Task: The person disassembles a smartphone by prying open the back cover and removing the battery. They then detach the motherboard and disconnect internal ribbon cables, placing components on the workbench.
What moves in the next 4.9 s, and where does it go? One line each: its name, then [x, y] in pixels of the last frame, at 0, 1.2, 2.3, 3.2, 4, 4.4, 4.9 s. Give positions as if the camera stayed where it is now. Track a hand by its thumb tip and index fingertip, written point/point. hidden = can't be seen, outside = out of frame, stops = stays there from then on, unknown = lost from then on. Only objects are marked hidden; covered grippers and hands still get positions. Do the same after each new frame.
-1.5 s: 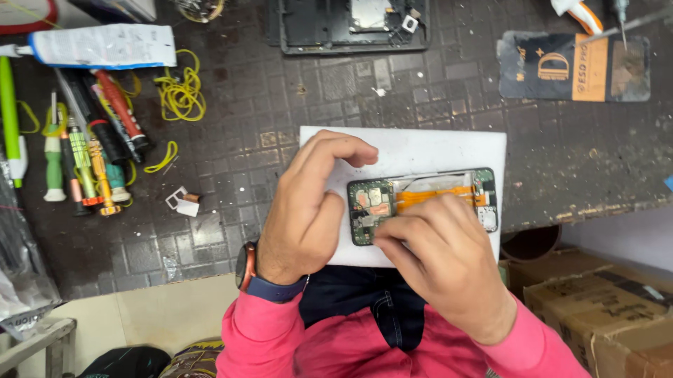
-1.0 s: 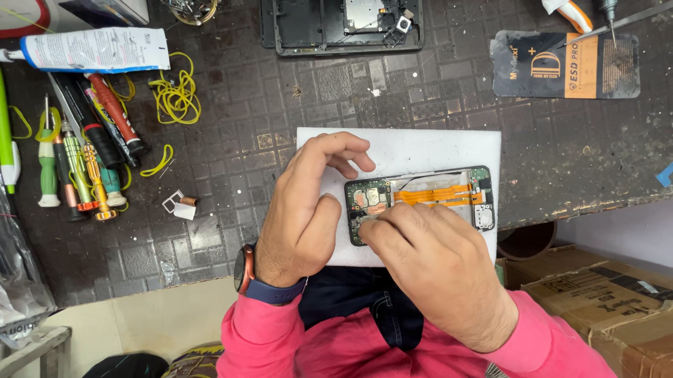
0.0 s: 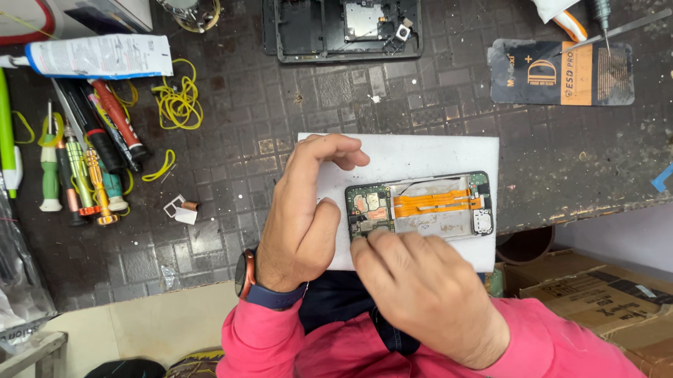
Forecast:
opened smartphone with orange ribbon cables: [420, 208] [420, 208] [420, 208] [420, 208] [425, 212] [431, 191] [425, 189]
white foam pad: [396, 203] [396, 203] [396, 203] [396, 203] [396, 203] [407, 187] [405, 185]
small camera module with flex connector: [355, 218] [355, 218] [355, 218] [355, 218] [355, 218] [355, 218] [368, 208]
left hand: [323, 205]/[349, 146] [322, 201]/[334, 152] [320, 179]/[303, 132] [325, 174]/[334, 150] [336, 199]/[358, 166] [345, 206]/[360, 162] [369, 221]/[369, 195]
right hand: [373, 261]/[366, 238] [381, 242]/[375, 225] [398, 73]/[399, 65] [465, 220]/[479, 198] [453, 243]/[453, 170] [459, 218]/[459, 152] [450, 216]/[457, 156]

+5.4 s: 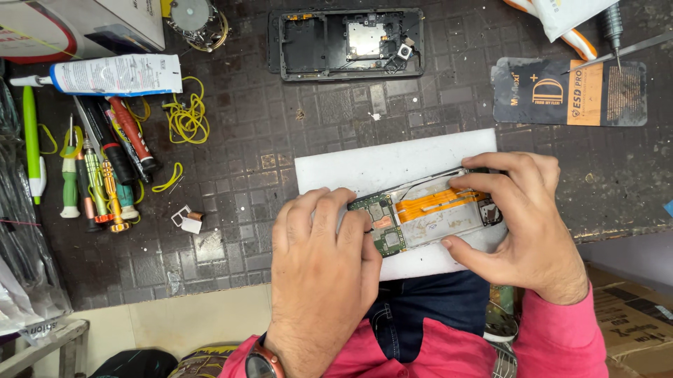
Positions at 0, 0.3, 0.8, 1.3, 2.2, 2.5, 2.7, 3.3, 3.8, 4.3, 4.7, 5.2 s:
left hand: [365, 241]/[360, 218] [362, 239]/[358, 219] [361, 246]/[356, 219] [364, 246]/[361, 222] [350, 215]/[345, 198] [346, 115]/[346, 98] [349, 76]/[347, 64] [349, 64]/[345, 52] [354, 67]/[346, 55] [376, 77]/[365, 60] [390, 97]/[381, 80] [389, 173]/[371, 146]
right hand: [450, 241]/[458, 184] [450, 241]/[460, 182] [449, 239]/[463, 180] [449, 241]/[459, 181] [459, 238]/[461, 189] [459, 234]/[463, 188] [459, 231]/[463, 187] [459, 226]/[464, 185] [461, 224]/[466, 186] [447, 255]/[456, 174] [440, 258]/[446, 180] [438, 257]/[447, 175]

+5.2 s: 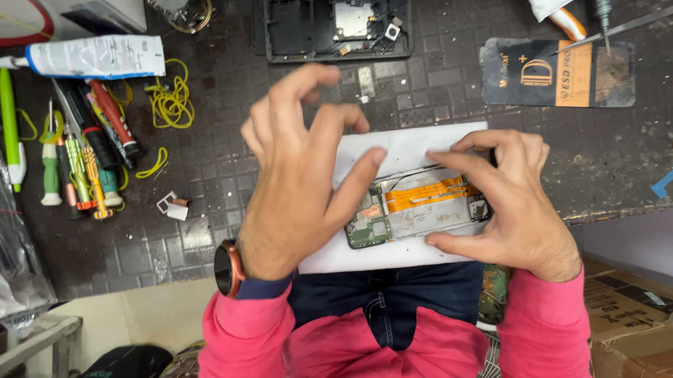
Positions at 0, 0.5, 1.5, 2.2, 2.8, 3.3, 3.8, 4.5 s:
left hand: [377, 155]/[357, 127] [351, 174]/[344, 162] [386, 243]/[364, 166] [386, 242]/[360, 168] [387, 242]/[360, 167] [388, 240]/[359, 169] [391, 239]/[361, 166] [391, 241]/[374, 167]
right hand: [429, 242]/[436, 158] [422, 241]/[440, 165] [421, 192]/[408, 175] [433, 187]/[433, 180] [433, 99]/[436, 89] [338, 6]/[337, 2] outside [456, 247]/[465, 166]

